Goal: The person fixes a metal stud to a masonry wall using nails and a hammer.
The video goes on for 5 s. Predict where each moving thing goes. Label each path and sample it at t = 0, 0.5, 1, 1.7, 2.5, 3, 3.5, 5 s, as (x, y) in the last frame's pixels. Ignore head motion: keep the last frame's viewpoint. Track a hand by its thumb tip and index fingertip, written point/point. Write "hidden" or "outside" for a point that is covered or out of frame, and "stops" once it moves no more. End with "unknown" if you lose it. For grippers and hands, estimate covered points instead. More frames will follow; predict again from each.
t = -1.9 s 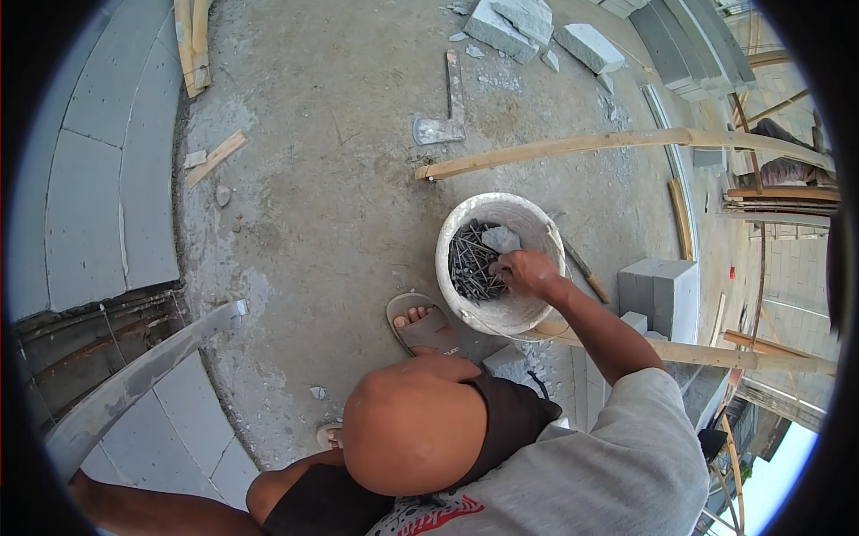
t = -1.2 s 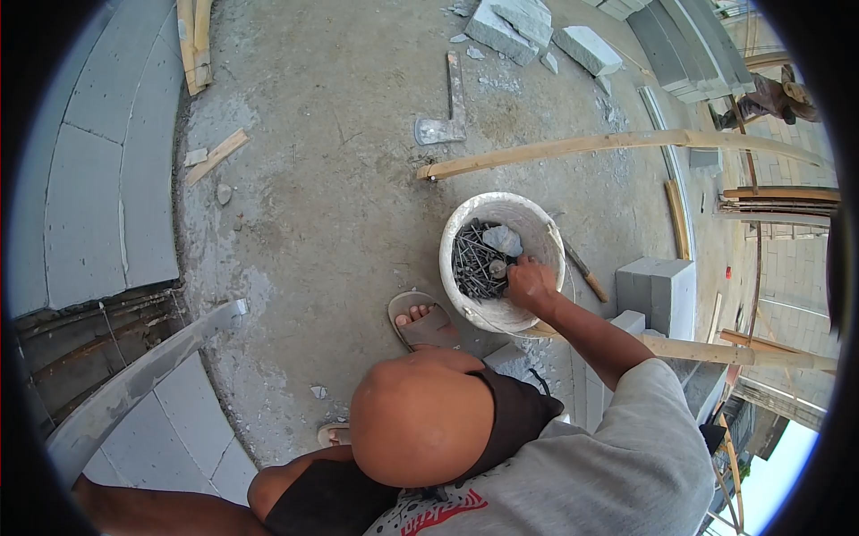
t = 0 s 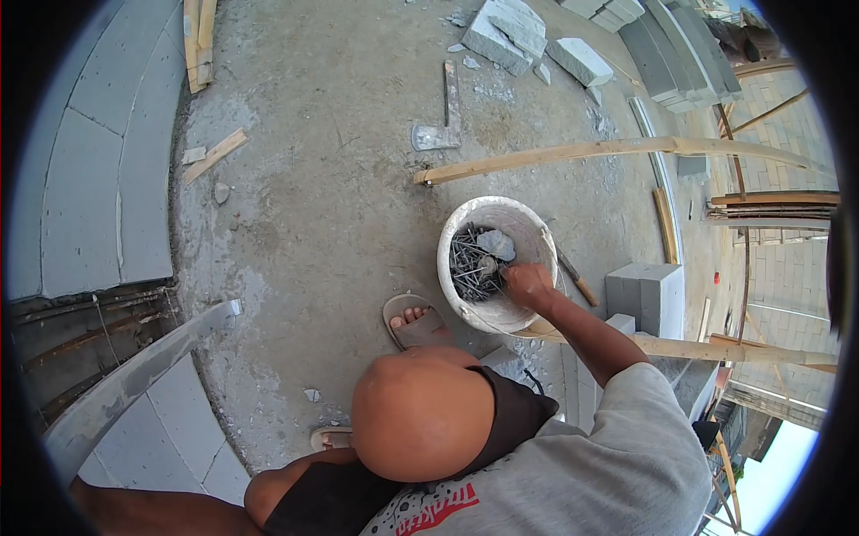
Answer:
long grey metal stud: (114, 391) (113, 394) (114, 384) (85, 422) hidden hidden hidden (174, 383)
steel nail: hidden hidden (510, 277) (309, 271) (272, 259) (255, 207) (218, 157) hidden
right hand: (510, 284)/(509, 280) (503, 283)/(502, 279) (514, 279)/(512, 278) (327, 283)/(321, 278) (273, 267)/(273, 265) (262, 213)/(262, 212) (230, 157)/(231, 156) (183, 306)/(185, 297)

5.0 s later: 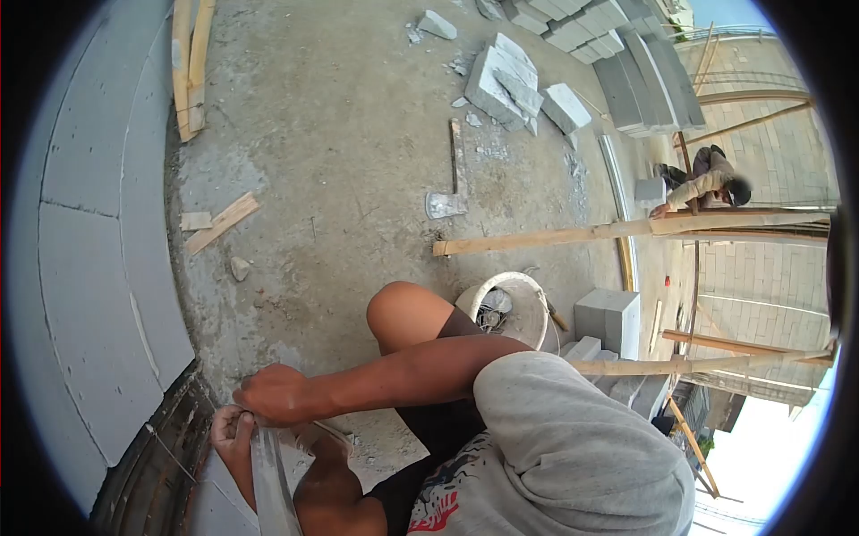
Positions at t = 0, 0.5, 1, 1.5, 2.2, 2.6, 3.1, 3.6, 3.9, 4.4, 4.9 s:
long grey metal stud: (271, 482) (277, 483) (272, 497) (300, 526) (349, 482) (345, 480) (355, 477) stops
claw hammer with wooden handle: (554, 314) (554, 314) (566, 303) (576, 294) (474, 267) (271, 325) (265, 356) (263, 357) (270, 347) (258, 355) (255, 363)
steel nail: hidden hidden hidden (244, 417) (246, 397) (246, 395) hidden hidden hidden hidden hidden
left hand: (244, 413)/(241, 410) (251, 427)/(256, 429) (245, 421)/(253, 425) (249, 421)/(260, 423) (241, 395)/(240, 392) (247, 392)/(244, 389) (255, 396)/(253, 397) stops
right hand: (260, 414)/(256, 402) (522, 271)/(534, 276) (538, 286)/(539, 294) (565, 287)/(573, 281) (463, 267)/(459, 239) (250, 356)/(243, 337) (251, 387)/(225, 385) (248, 389)/(223, 387) (251, 380)/(228, 375) (247, 388)/(222, 383) (246, 391)/(219, 390)

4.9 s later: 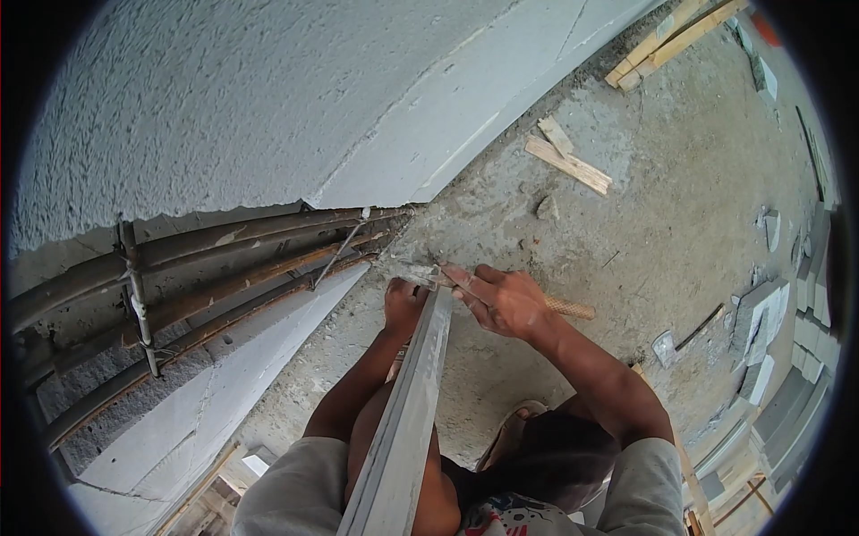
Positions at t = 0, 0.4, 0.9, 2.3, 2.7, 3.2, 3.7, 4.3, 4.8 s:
long grey metal stud: (408, 418) (405, 419) (412, 422) (412, 422) (412, 424) (408, 420) (407, 423) (403, 424) (391, 442)
claw hammer with wooden handle: (497, 289) (517, 288) (501, 289) (520, 284) (513, 290) (530, 316) (522, 328) (515, 332) (521, 320)
left hand: (429, 285)/(425, 282) (429, 283)/(428, 279) (435, 299)/(423, 278) (455, 415)/(458, 388) (456, 400)/(455, 385) (456, 398)/(450, 384) (454, 409)/(449, 389) (450, 413)/(448, 391) (441, 433)/(440, 409)
right hand: (467, 298)/(449, 267) (477, 285)/(469, 258) (468, 301)/(455, 272) (476, 283)/(464, 259) (468, 297)/(453, 273) (515, 264)/(507, 272) (496, 281)/(489, 288) (492, 281)/(486, 295) (491, 281)/(489, 283)

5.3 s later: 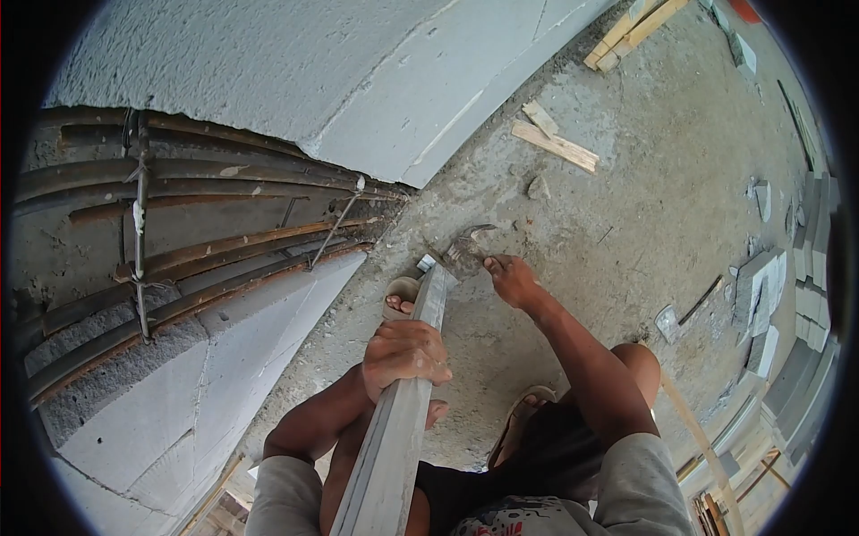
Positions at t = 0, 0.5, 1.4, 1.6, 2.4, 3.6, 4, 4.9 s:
claw hammer with wooden handle: (518, 292) (520, 290) (501, 278) (506, 275) (515, 258) (497, 261) stops
left hand: (448, 403)/(445, 376) (446, 407)/(439, 381) (439, 409)/(432, 380) (438, 401)/(431, 376) (432, 404)/(428, 380) (431, 400)/(427, 377) (433, 400)/(429, 375) (442, 403)/(436, 377)
right hand: (490, 259)/(491, 267) (490, 260)/(493, 267) (466, 288)/(456, 267) (472, 284)/(464, 264) (477, 252)/(472, 234) (466, 267)/(460, 250) stops

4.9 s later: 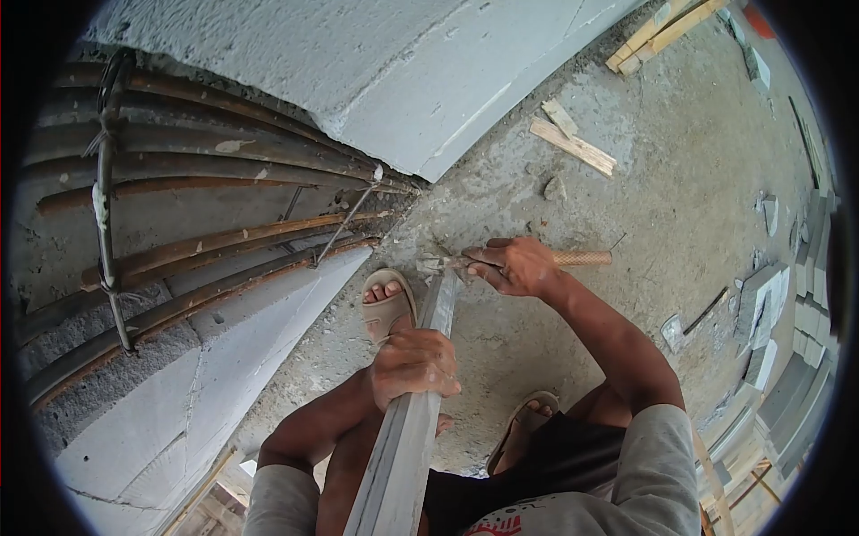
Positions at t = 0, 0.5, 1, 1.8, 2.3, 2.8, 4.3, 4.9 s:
claw hammer with wooden handle: (517, 261) (511, 261) (514, 258) (512, 246) (505, 260) (507, 249) (514, 224) (514, 239)
left hand: (459, 416)/(453, 390) (458, 416)/(453, 389) (460, 415)/(455, 388) (469, 406)/(463, 379) (463, 405)/(456, 378) (465, 400)/(459, 374) (464, 403)/(459, 374) (468, 408)/(460, 380)
right hand: (477, 274)/(473, 255) (476, 276)/(471, 259) (481, 279)/(474, 262) (475, 262)/(469, 247) (473, 281)/(466, 264) (473, 262)/(469, 245) (468, 257)/(459, 240) (467, 270)/(457, 254)

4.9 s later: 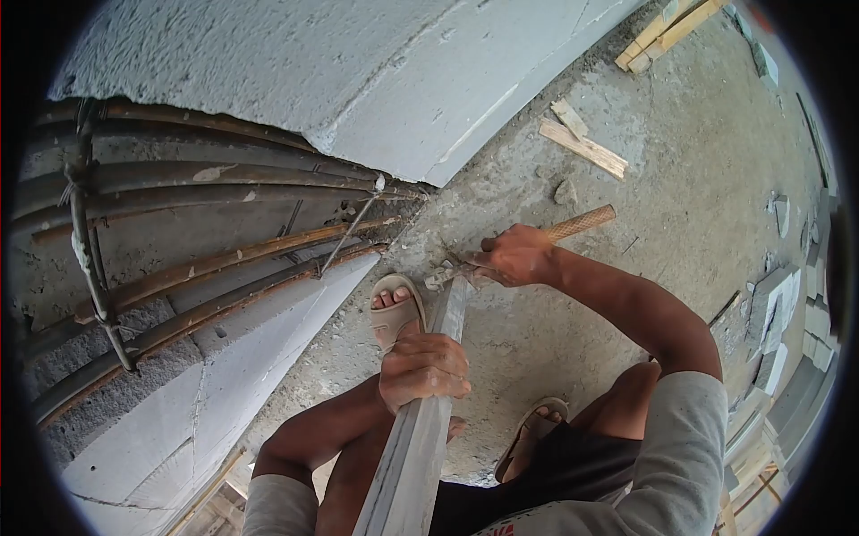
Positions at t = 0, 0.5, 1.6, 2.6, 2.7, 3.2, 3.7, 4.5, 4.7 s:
long grey metal stud: (419, 429) (417, 427) (420, 429) (379, 459) (334, 490) (272, 456) (289, 457) (384, 391) (369, 374)
claw hammer with wooden handle: (523, 245) (510, 256) (524, 243) (565, 257) (570, 263) stops
left hand: (473, 422)/(465, 394) (469, 420)/(463, 387) (478, 421)/(467, 391) (470, 398)/(456, 374) (469, 390)/(455, 371) (472, 385)/(449, 374) (474, 384)/(454, 375) (458, 357)/(453, 354) (455, 347)/(448, 339)
right hand: (476, 278)/(466, 260) (480, 281)/(467, 259) (485, 273)/(473, 256) (576, 280)/(580, 261) (583, 294)/(587, 275) (558, 355)/(570, 336) (502, 363)/(512, 348) (621, 470)/(621, 466) (616, 455)/(614, 451)

